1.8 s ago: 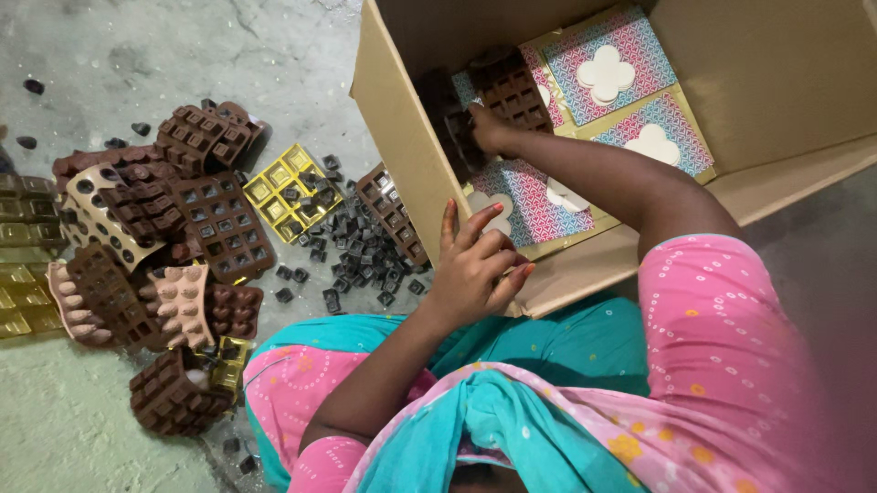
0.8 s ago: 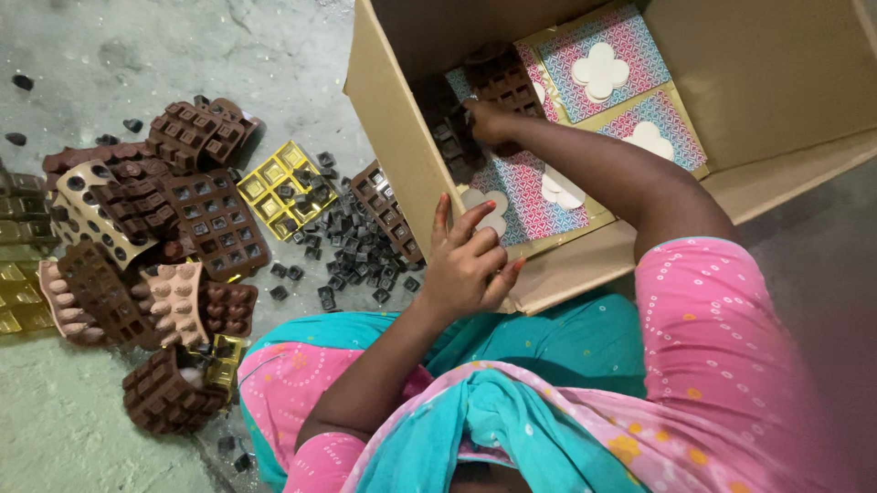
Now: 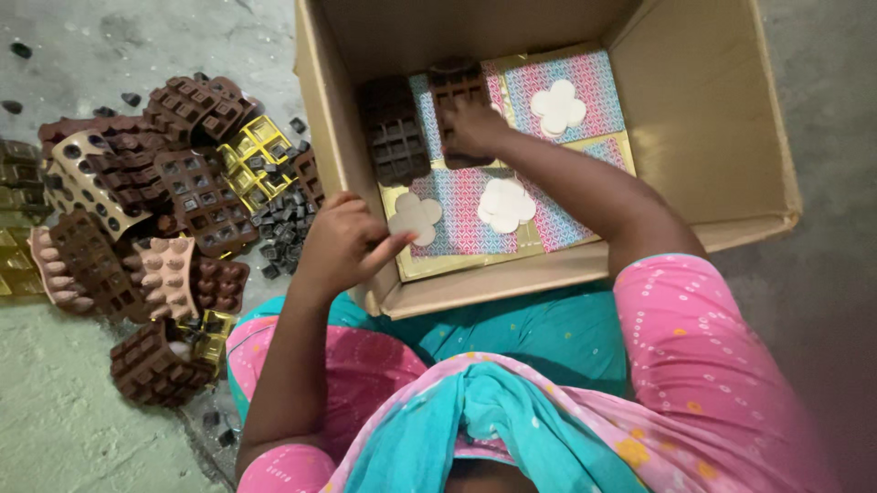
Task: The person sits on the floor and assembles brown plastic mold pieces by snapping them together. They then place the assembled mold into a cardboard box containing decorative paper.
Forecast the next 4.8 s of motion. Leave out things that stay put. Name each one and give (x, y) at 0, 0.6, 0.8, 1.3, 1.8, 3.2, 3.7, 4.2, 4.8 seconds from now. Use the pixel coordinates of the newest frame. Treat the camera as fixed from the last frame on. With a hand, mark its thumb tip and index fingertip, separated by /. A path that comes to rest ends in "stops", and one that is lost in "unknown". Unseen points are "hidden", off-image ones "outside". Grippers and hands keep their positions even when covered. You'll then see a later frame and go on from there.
dark brown grid mold: (393, 130) (387, 115) (390, 113) (389, 114) (383, 113) (384, 135) stops
brown grid mold: (460, 110) (457, 104) (456, 103) (448, 108) (446, 106) (444, 132) stops
brown grid mold: (310, 178) (310, 178) (310, 178) (310, 178) (310, 178) (310, 178) (325, 177) (291, 201) (470, 189)
left hand: (414, 242)/(380, 247) (438, 167)/(414, 165) (440, 173)/(419, 166) (444, 175)/(420, 161) (445, 174)/(418, 163) (243, 132)/(236, 126) (342, 198)/(330, 194) (259, 196)/(256, 180) (436, 172)/(437, 109)
right hand: (443, 154)/(451, 120) (445, 148)/(448, 115) (441, 148)/(441, 120) (436, 154)/(434, 116) (440, 159)/(438, 109) (404, 204)/(424, 192) (400, 244)/(413, 227) (407, 244)/(414, 222) (518, 153)/(627, 39)

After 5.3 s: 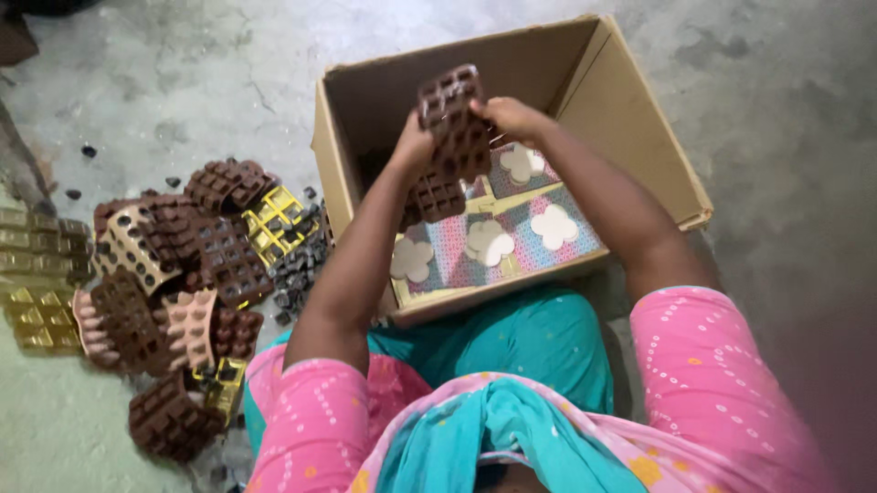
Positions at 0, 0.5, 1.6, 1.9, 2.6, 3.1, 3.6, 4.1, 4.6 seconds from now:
large cardboard box: (504, 164) (504, 164) (504, 164) (504, 164) (504, 164) (508, 191) (516, 170) (520, 171) (527, 169)
brown grid mold: (455, 120) (506, 168) (487, 161) (483, 159) (491, 170) stops
brown grid mold: hidden hidden hidden hidden (327, 251) (327, 251) (333, 242) (336, 249) (313, 238)
left hand: (450, 123)/(449, 103) (444, 154)/(429, 134) (458, 162)/(440, 137) (450, 162)/(432, 146) (291, 204)/(294, 205) (346, 258)/(334, 258) (365, 253)/(345, 247) (364, 248)/(355, 247) (316, 236)/(303, 226)
right hand: (470, 103)/(466, 125) (508, 152)/(504, 140) (487, 184)/(487, 177) (486, 172)/(487, 155) (379, 264)/(392, 255) (380, 286)/(388, 280) (377, 288)/(386, 281) (372, 288)/(382, 278) (370, 282)/(381, 275)

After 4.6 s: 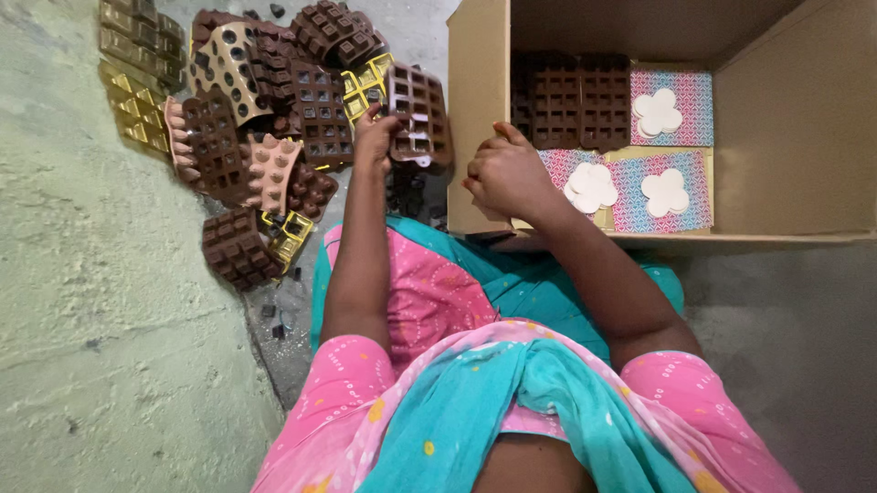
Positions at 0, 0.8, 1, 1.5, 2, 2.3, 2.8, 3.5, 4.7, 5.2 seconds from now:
large cardboard box: (655, 112) (708, 99) stops
brown grid mold: (422, 119) (730, 135) outside (769, 20) (813, 9) outside (739, 51) (743, 69) (720, 85) (751, 77)
brown grid mold: (418, 116) (549, 64) outside (644, 40) (589, 49) (572, 41) (573, 39) (580, 34) (601, 17) outside
brown grid mold: (414, 115) (548, 62) outside (639, 39) (583, 47) (568, 39) (568, 37) (576, 33) (596, 15) outside
left hand: (397, 121)/(384, 106) (479, 71)/(519, 45) outside (663, 11)/(623, 0) (612, 37)/(592, 26) (578, 22)/(553, 7) (576, 21)/(553, 5) (585, 18)/outside (599, 33)/(583, 2) (578, 7)/outside
right hand: (468, 185)/(479, 180) (531, 168)/(550, 93) (620, 54)/outside (665, 31)/(659, 24) (678, 19)/(676, 30) (726, 1)/(722, 12) (690, 31)/(684, 45) (693, 66)/(680, 73) (651, 156)/(664, 122) (625, 153)/(636, 115)

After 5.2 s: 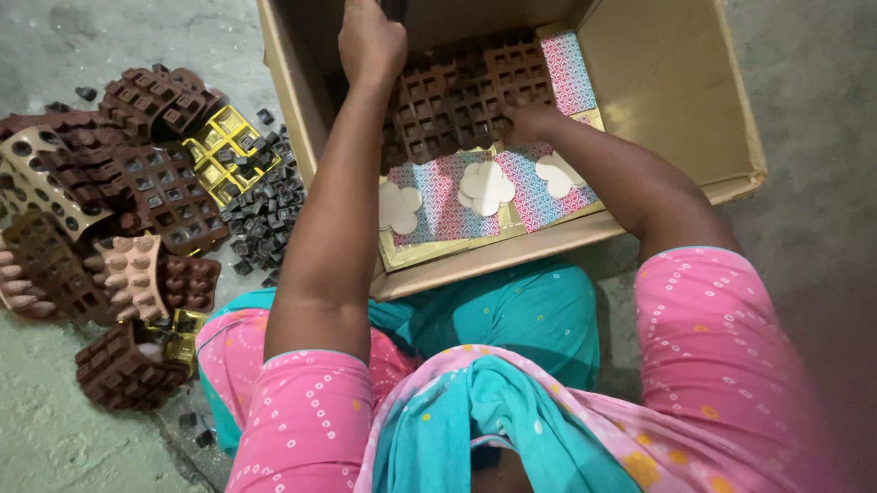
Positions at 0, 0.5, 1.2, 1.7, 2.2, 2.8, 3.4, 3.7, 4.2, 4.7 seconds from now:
brown grid mold: (393, 14) (415, 30) (443, 65) (464, 65) (467, 66) (478, 53) (505, 54) (449, 61) (502, 54) (576, 86)
brown grid mold: (388, 14) (408, 30) (435, 65) (452, 64) (452, 65) (434, 54) (443, 62) (431, 60) (429, 62) (445, 59)
left hand: (383, 26)/outside (404, 38)/outside (448, 53)/(424, 26) (462, 37)/(456, 34) (464, 42)/(456, 45) (423, 25)/(427, 22) (410, 18)/(419, 19) (406, 18)/(412, 17) (392, 14)/(385, 5) (417, 12)/outside
right hand: (495, 142)/(497, 101) (498, 147)/(493, 111) (482, 49)/(478, 68) (465, 68)/(469, 54) (463, 69)/(469, 32) (507, 26)/(493, 34) outside/(512, 27) (526, 1)/(470, 23) (509, 42)/(505, 26) (560, 73)/(562, 66)

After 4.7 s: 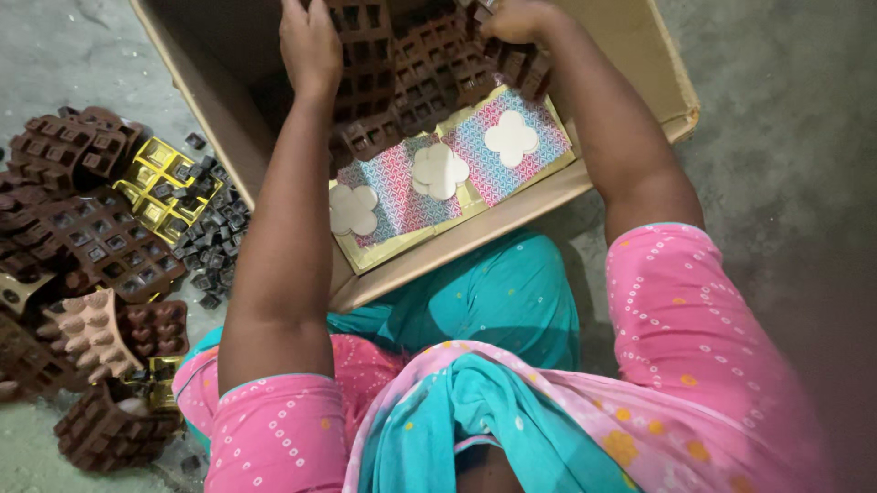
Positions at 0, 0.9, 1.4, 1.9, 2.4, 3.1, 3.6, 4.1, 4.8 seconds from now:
brown grid mold: (504, 44) (500, 16) (492, 26) (479, 30) (483, 28) (485, 33) (483, 30) (484, 38) (524, 10)
brown grid mold: (359, 48) (365, 38) (365, 33) (364, 38) (368, 38) (372, 42) (369, 40) (371, 44) (421, 79)
left hand: (315, 4)/outside (331, 6)/outside (330, 2)/outside (331, 8)/outside (335, 9)/outside (337, 10)/outside (333, 7)/outside (339, 9)/outside (403, 65)/(401, 41)
right hand: (485, 34)/(486, 25) (464, 30)/(496, 5) (478, 65)/(478, 41) (479, 68)/(476, 41) (476, 69)/(478, 60) (484, 65)/(483, 35) (491, 80)/(496, 61) (497, 76)/(500, 69) (466, 55)/(462, 45)

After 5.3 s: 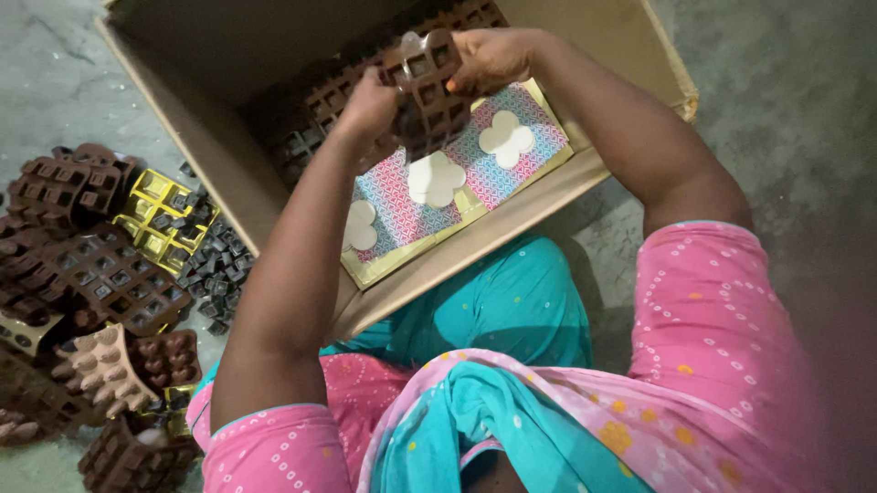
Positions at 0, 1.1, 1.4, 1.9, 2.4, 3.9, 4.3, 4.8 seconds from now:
large cardboard box: (395, 120) (395, 120) (395, 120) (395, 120) (395, 120) (366, 133) (341, 136) (371, 117)
brown grid mold: (426, 93) (517, 129) (515, 129) (528, 123) (530, 125) (475, 157) stops
brown mold with dark square cavities: (118, 281) (118, 281) (118, 281) (118, 281) (118, 281) (96, 263) (110, 285) (109, 274)
left hand: (406, 91)/(390, 73) (426, 111)/(390, 72) (424, 109)/(387, 72) (421, 108)/(385, 70) (418, 113)/(386, 73) (138, 274)/(140, 275) (166, 286)/(126, 301) (157, 279)/(116, 278)
right hand: (453, 89)/(434, 70) (515, 101)/(505, 75) (522, 102)/(518, 96) (529, 94)/(525, 75) (531, 96)/(530, 85) (253, 151)/(282, 140) (245, 166)/(266, 158) (265, 205)/(227, 129)

